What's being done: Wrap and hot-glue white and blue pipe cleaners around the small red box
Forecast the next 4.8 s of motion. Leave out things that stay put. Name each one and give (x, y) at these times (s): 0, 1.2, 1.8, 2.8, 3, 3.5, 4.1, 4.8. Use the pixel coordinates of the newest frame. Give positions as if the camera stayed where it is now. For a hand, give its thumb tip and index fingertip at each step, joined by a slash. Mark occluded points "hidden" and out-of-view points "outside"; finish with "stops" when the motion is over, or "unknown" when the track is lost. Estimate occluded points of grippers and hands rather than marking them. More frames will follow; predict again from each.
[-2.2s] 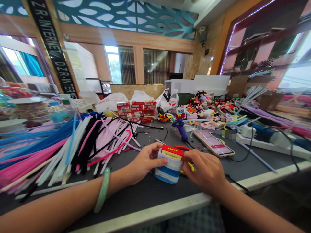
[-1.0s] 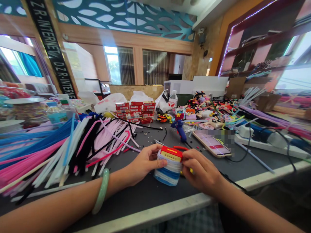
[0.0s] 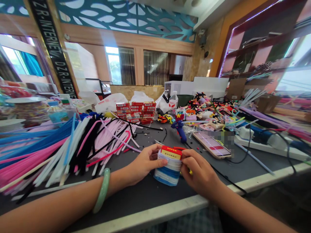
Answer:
right hand: (185, 161)/(180, 167) (184, 157)/(182, 160) (182, 154)/(182, 159) (179, 151)/(181, 155) (180, 151)/(182, 155) (182, 154)/(184, 155) (184, 156)/(181, 158) (185, 159)/(185, 164)

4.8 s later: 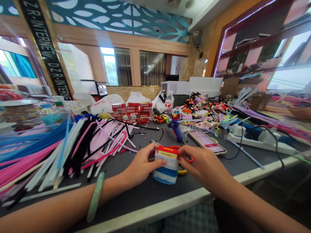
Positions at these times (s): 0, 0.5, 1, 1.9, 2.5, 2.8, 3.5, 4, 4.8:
small red box wrapped in blue and white pipe cleaners: (166, 165) (166, 165) (166, 165) (165, 164) (164, 164) (165, 165) (165, 164) (164, 165) (158, 152)
left hand: (169, 162)/(165, 154) (169, 162)/(165, 155) (168, 162)/(165, 154) (169, 160)/(164, 152) (168, 160)/(163, 153) (168, 160)/(164, 153) (167, 161)/(165, 152) (166, 161)/(163, 154) (159, 148)/(155, 144)
right hand: (179, 157)/(179, 162) (181, 158)/(178, 162) (184, 156)/(178, 161) (180, 159)/(174, 159) (179, 158)/(173, 159) (180, 160)/(174, 159) (178, 164)/(170, 161) (181, 163)/(172, 160) (180, 149)/(177, 150)

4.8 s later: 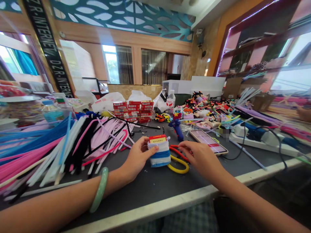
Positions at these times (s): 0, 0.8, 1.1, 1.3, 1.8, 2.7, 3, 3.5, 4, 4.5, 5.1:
small red box wrapped in blue and white pipe cleaners: (159, 151) (159, 153) (159, 153) (160, 153) (157, 149) (155, 147) stops
dark blue hot glue gun: (177, 127) (177, 127) (177, 127) (177, 126) (179, 121) (195, 138) (196, 138) (197, 139) (196, 140) stops
left hand: (160, 147)/(156, 142) (166, 157)/(158, 144) (167, 165)/(164, 149) (168, 161)/(164, 146) (163, 151)/(162, 142) (156, 141)/(154, 142) (156, 141)/(152, 142) (155, 141)/(152, 142) (155, 141)/(150, 141) (153, 140)/(149, 142) (152, 138)/(149, 140)
right hand: (181, 148)/(178, 149) (189, 144)/(184, 143) (181, 139)/(184, 138) (176, 134)/(178, 131) (180, 130)/(182, 130) (192, 155)/(188, 154) (194, 153)/(194, 155) (194, 154)/(193, 155) (194, 155)/(199, 158) stops

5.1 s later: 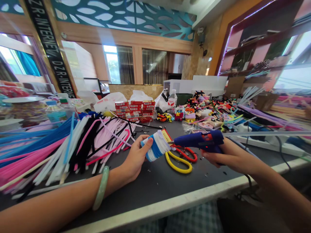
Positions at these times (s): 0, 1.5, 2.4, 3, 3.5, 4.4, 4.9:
dark blue hot glue gun: (202, 140) (203, 141) (203, 141) (206, 140) (206, 139) (199, 128) (178, 121)
left hand: (155, 138)/(152, 139) (154, 137)/(152, 141) (154, 137)/(153, 142) (157, 138)/(153, 142) (160, 143)/(154, 142) stops
right hand: (200, 156)/(202, 157) (201, 155)/(208, 159) (201, 155)/(207, 159) (203, 156)/(204, 156) (202, 155)/(205, 157) (193, 137)/(196, 140) (172, 128)/(174, 125)

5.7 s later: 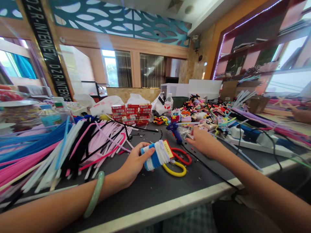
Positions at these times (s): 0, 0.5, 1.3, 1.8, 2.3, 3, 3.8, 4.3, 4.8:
left hand: (157, 148)/(152, 149) (157, 147)/(154, 151) (158, 151)/(154, 151) (159, 153)/(155, 152) (159, 154)/(154, 151) (158, 154)/(154, 151) (156, 150)/(150, 145) (165, 168)/(150, 134) (167, 172)/(155, 135)
right hand: (187, 141)/(189, 139) (175, 172)/(169, 150) (173, 167)/(170, 148) (173, 168)/(169, 145) (173, 166)/(169, 147) (173, 169)/(171, 148) (173, 169)/(172, 149) (172, 164)/(174, 146) (172, 168)/(172, 148)

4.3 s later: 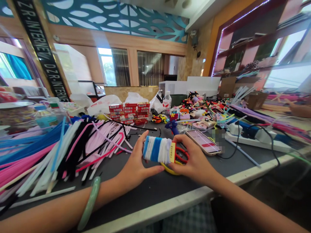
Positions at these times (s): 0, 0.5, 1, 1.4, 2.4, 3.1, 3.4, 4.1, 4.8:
small red box wrapped in blue and white pipe cleaners: (159, 150) (160, 155) (159, 155) (158, 155) (154, 155) (155, 156) (154, 157) (153, 156) (153, 153)
left hand: (163, 167)/(148, 133) (165, 171)/(153, 134) (165, 170)/(157, 137) (162, 167)/(158, 144) (156, 165)/(149, 142) (156, 168)/(150, 145) (158, 169)/(150, 145) (157, 169)/(150, 145) (157, 164)/(149, 146)
right hand: (171, 163)/(173, 145) (171, 167)/(170, 147) (170, 169)/(170, 148) (169, 168)/(169, 147) (167, 168)/(165, 147) (167, 168)/(164, 149) (166, 167)/(164, 150) (165, 166)/(162, 147) (174, 150)/(172, 136)

